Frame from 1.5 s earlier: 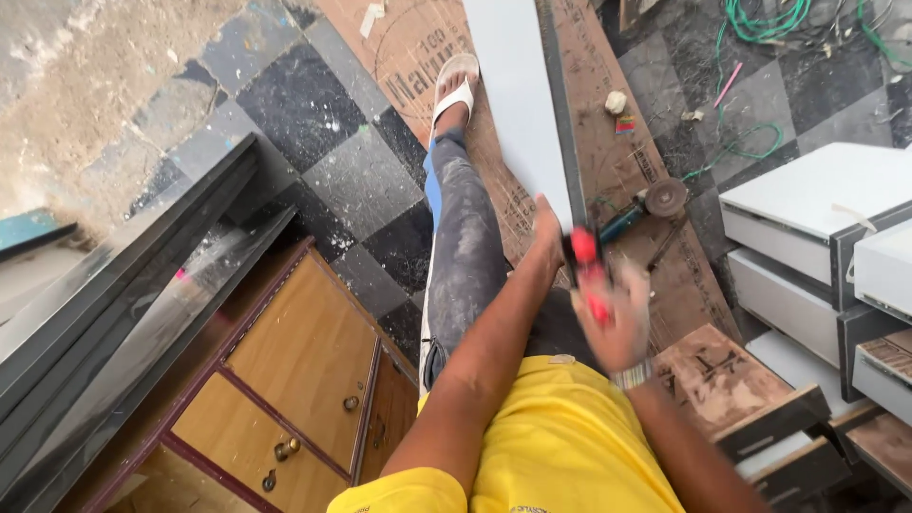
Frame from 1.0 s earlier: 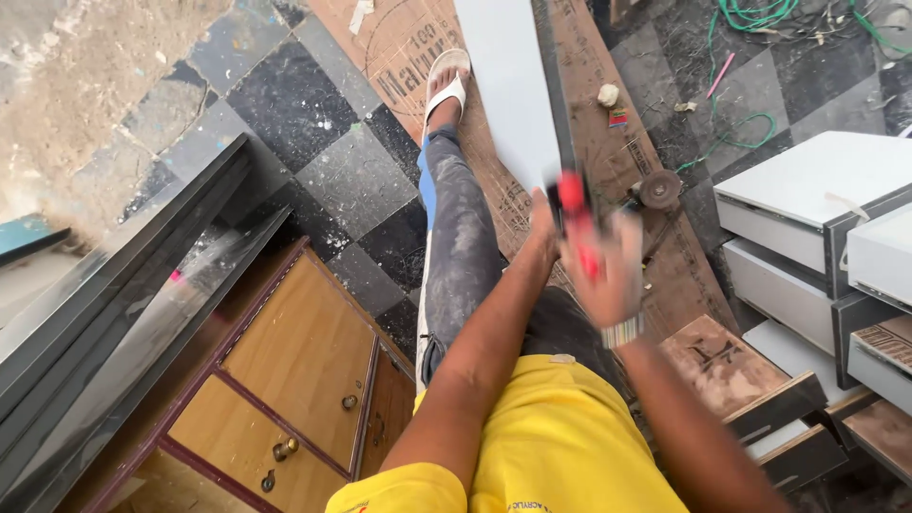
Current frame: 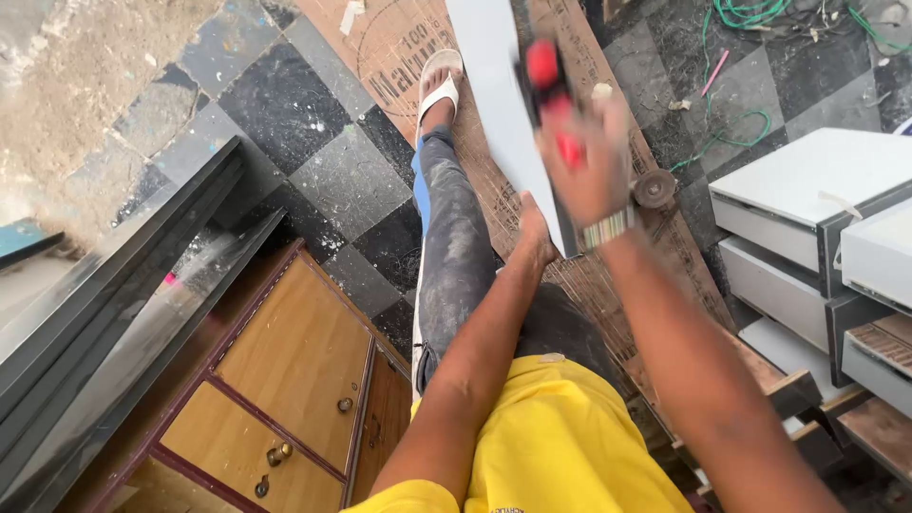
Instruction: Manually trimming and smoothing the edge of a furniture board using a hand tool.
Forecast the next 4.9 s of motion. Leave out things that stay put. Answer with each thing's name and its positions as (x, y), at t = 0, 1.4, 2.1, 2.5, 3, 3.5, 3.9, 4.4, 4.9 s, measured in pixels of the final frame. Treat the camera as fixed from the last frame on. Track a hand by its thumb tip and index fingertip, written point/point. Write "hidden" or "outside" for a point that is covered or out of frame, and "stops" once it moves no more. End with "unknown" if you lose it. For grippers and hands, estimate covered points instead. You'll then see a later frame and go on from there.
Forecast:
hand plane with red handles: (553, 103) (543, 46) (555, 36) (587, 248) (585, 271) (575, 127) (550, 83) (701, 246) (719, 402)
white and gray laminated board: (499, 93) (503, 90) (511, 90) (505, 91) (505, 80) (506, 84) (500, 88) (519, 82) (553, 111)
left hand: (527, 192)/(565, 194) (532, 183)/(567, 182) (533, 187)/(571, 187) (526, 192)/(563, 190) (528, 190)/(565, 192) (526, 184)/(562, 188) (525, 187)/(561, 190) (565, 197)/(545, 184) (603, 249)/(567, 206)
right hand: (541, 142)/(548, 122) (533, 100)/(542, 78) (547, 89)/(555, 64) (577, 271)/(584, 250) (576, 295)/(583, 276) (561, 165)/(571, 140) (542, 111)/(545, 95) (713, 256)/(707, 244) (753, 420)/(729, 413)

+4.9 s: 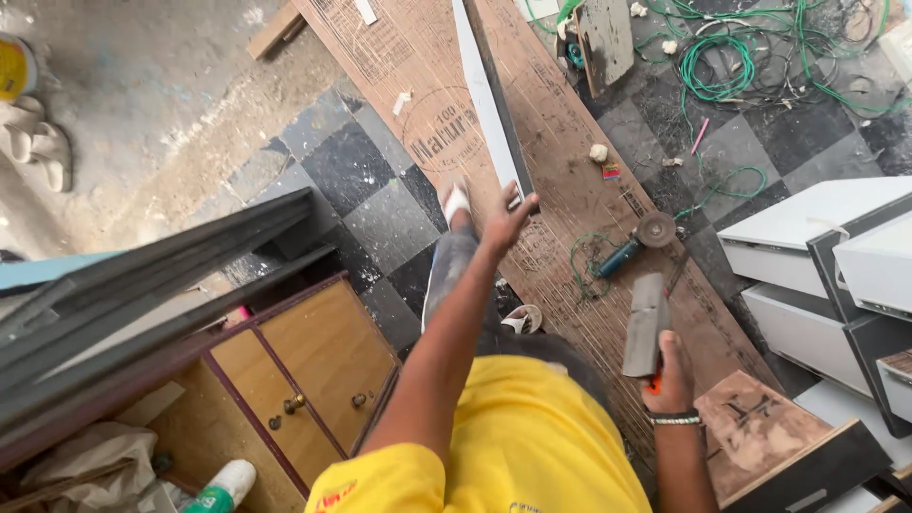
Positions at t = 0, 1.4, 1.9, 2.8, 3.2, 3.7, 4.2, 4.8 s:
hand plane with red handles: (646, 325) (531, 193) (495, 89) (509, 199) (556, 259) (536, 178) outside (482, 111)
white and gray laminated board: (492, 103) (504, 121) (495, 134) (490, 117) (499, 124) (494, 126) (492, 112) (482, 95)
left hand: (536, 197)/(518, 181) (520, 192)/(548, 193) (512, 194)/(539, 189) (504, 197)/(529, 196) (508, 189)/(535, 191) (503, 185)/(526, 189) (508, 187)/(536, 184) (500, 184)/(525, 172)
right hand: (672, 335)/(657, 337) (523, 212)/(528, 196) (488, 111)/(495, 97) (501, 222)/(506, 206) (562, 262)/(563, 266) (525, 200)/(534, 181) (455, 9)/outside (476, 131)/(480, 110)

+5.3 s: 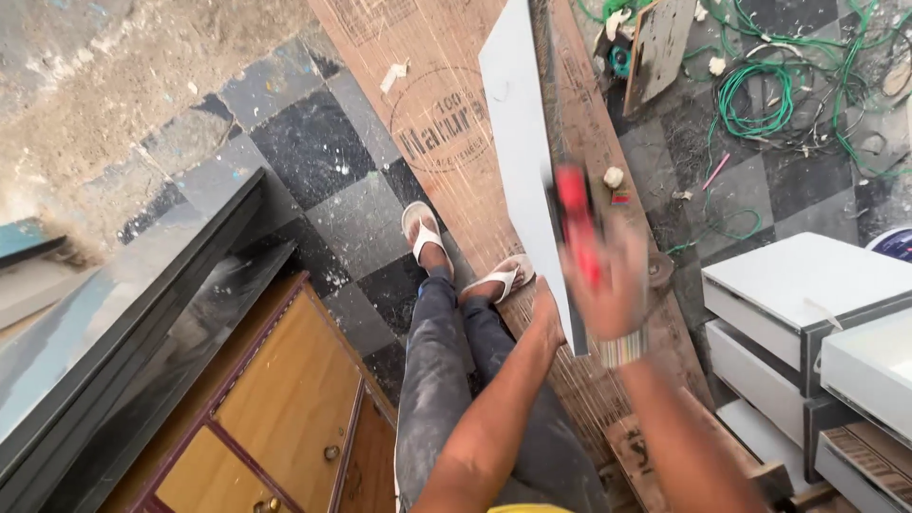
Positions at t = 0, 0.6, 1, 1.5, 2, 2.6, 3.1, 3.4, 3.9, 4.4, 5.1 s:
hand plane with red handles: (577, 225) (582, 73) (597, 240) (602, 242) (549, 6) (594, 190) (580, 238) (589, 219) (589, 215) (586, 220) (584, 225)
white and gray laminated board: (526, 157) (539, 164) (548, 148) (541, 150) (540, 160) (535, 155) (537, 146) (539, 143) (535, 148) (544, 177) (530, 154)
left hand: (544, 271)/(574, 274) (553, 269)/(584, 265) (561, 274)/(595, 274) (555, 272)/(588, 271) (554, 265)/(585, 265) (554, 272)/(586, 274) (554, 272)/(588, 274) (556, 271)/(591, 269) (553, 271)/(588, 269) (549, 264)/(580, 268) (556, 264)/(587, 267)
right hand: (562, 257)/(579, 229) (563, 117)/(584, 81) (584, 258)/(597, 241) (584, 268)/(601, 242) outside (573, 222)/(591, 192) (567, 263)/(579, 232) (571, 249)/(585, 219) (573, 245)/(584, 212) (563, 123)/(581, 90) (574, 247)/(589, 223)

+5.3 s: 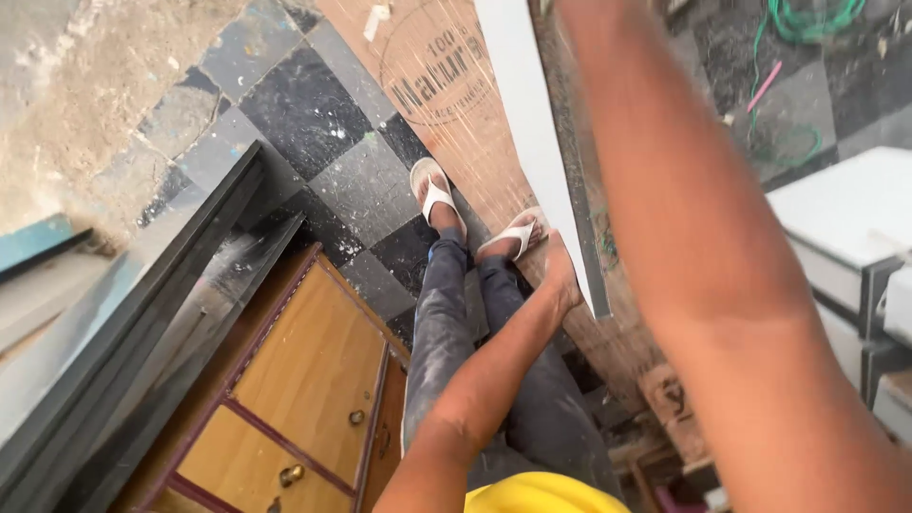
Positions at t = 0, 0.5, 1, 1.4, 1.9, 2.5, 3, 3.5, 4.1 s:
hand plane with red handles: (581, 247) (595, 323) outside (615, 314) (558, 72) (570, 61) (623, 316) (694, 199) (736, 290)
white and gray laminated board: (539, 128) (536, 122) (547, 84) (540, 87) (544, 159) (549, 144) (544, 115) (564, 139) (587, 168)
left hand: (555, 232)/(587, 234) (561, 241)/(591, 244) (571, 228)/(600, 230) (564, 240)/(607, 247) (558, 238)/(586, 248) (560, 236)/(590, 239) (570, 236)/(603, 234) (578, 229)/(612, 237) (643, 307)/(601, 255)
right hand: (517, 31)/(551, 11) (580, 354)/(592, 333) outside (600, 346)/(613, 324) (539, 105)/(547, 78) (545, 63)/(566, 62) (603, 345)/(616, 323) (676, 235)/(691, 212) (733, 306)/(745, 288)

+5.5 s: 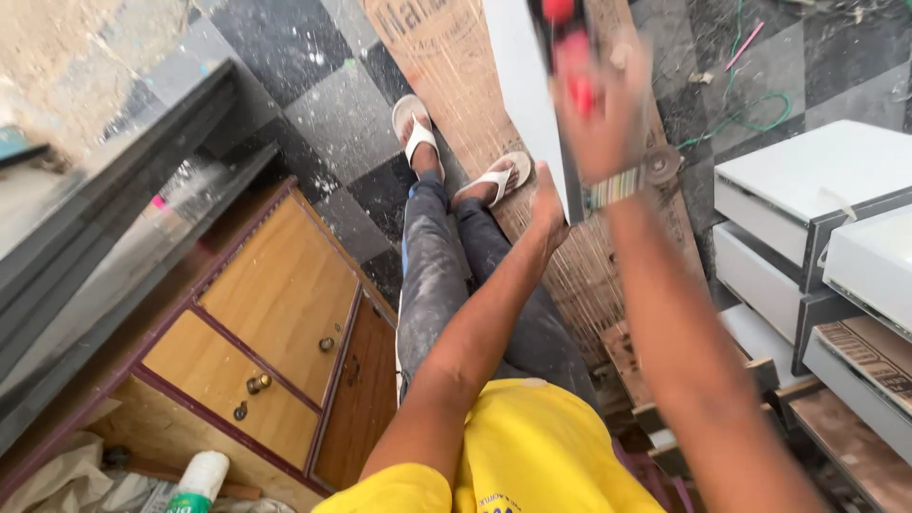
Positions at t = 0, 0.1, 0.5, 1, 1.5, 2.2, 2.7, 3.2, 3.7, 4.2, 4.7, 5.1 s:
hand plane with red handles: (570, 50) (612, 18) (712, 309) (636, 430) (760, 346) (698, 397) (685, 388) (805, 306) (874, 314) (793, 301) (772, 309) (710, 267)
white and gray laminated board: (527, 86) (532, 82) outside (523, 34) (659, 13) (687, 55) (636, 54) (584, 55) (584, 46) outside outside (554, 43)
left hand: (539, 172)/(574, 180) (540, 169)/(572, 180) (564, 114)/(523, 88) (495, 67)/(458, 88) (628, 52)/(580, 59) (645, 52)/(641, 68) (610, 50)/(615, 45) (564, 201)/(592, 142) (577, 204)/(583, 118) (606, 184)/(588, 102) (606, 189)/(561, 144) (586, 196)/(556, 159)
right hand: (554, 92)/(576, 71) (579, 26)/outside (695, 326)/(704, 317) (643, 424)/(634, 422) (777, 347)/(761, 343) (716, 395)/(697, 392) (695, 383)/(684, 380) (817, 320)/(812, 307) (904, 361)/(865, 317) (875, 319)/(777, 280) (805, 339)/(747, 277) (744, 283)/(696, 258)

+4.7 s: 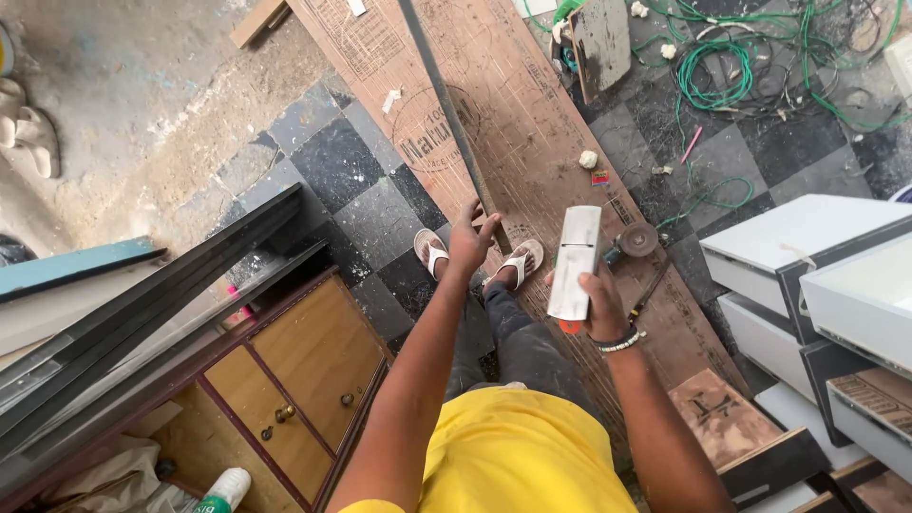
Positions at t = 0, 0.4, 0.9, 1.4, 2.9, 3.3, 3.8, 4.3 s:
hand plane with red handles: (574, 265) (549, 251) (523, 255) (508, 250) (446, 157) (457, 175) (470, 273) (434, 107)
white and gray laminated board: (447, 114) (457, 139) (451, 161) (460, 164) (465, 165) (465, 168) (462, 166) (470, 160)
left hand: (499, 219)/(472, 196) (493, 228)/(475, 208) (496, 247)/(473, 210) (484, 232)/(499, 231) (489, 219)/(518, 212) (484, 227)/(512, 222) (482, 220)/(512, 223) (490, 220)/(516, 217)
right hand: (585, 276)/(566, 252) (566, 256)/(546, 249) (530, 262)/(528, 258) (501, 271)/(509, 253) (442, 181)/(447, 164) (451, 194)/(459, 175) (466, 295)/(470, 280) (420, 112)/(437, 98)

